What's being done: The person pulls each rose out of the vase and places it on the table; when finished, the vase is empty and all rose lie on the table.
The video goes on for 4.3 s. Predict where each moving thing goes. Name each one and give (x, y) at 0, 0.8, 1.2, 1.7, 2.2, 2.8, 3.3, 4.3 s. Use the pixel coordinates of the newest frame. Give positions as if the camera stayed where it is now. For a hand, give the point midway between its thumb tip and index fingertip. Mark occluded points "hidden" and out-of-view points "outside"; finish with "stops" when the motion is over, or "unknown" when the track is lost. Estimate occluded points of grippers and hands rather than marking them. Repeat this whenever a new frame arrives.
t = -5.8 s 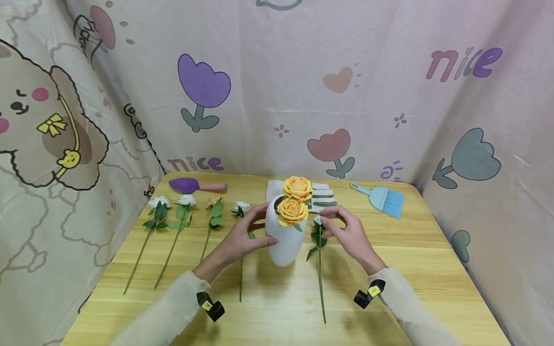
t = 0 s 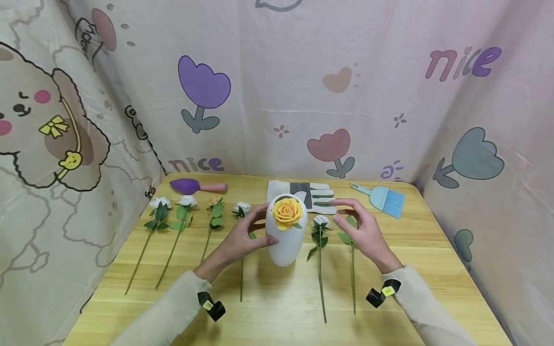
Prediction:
yellow rose with leafy stem: (287, 211) (287, 211) (293, 194) (332, 151) (349, 138) (422, 115) (424, 153) (392, 223)
right hand: (329, 211) (282, 240) (287, 219) (315, 173) (330, 159) (395, 132) (411, 169) (387, 234)

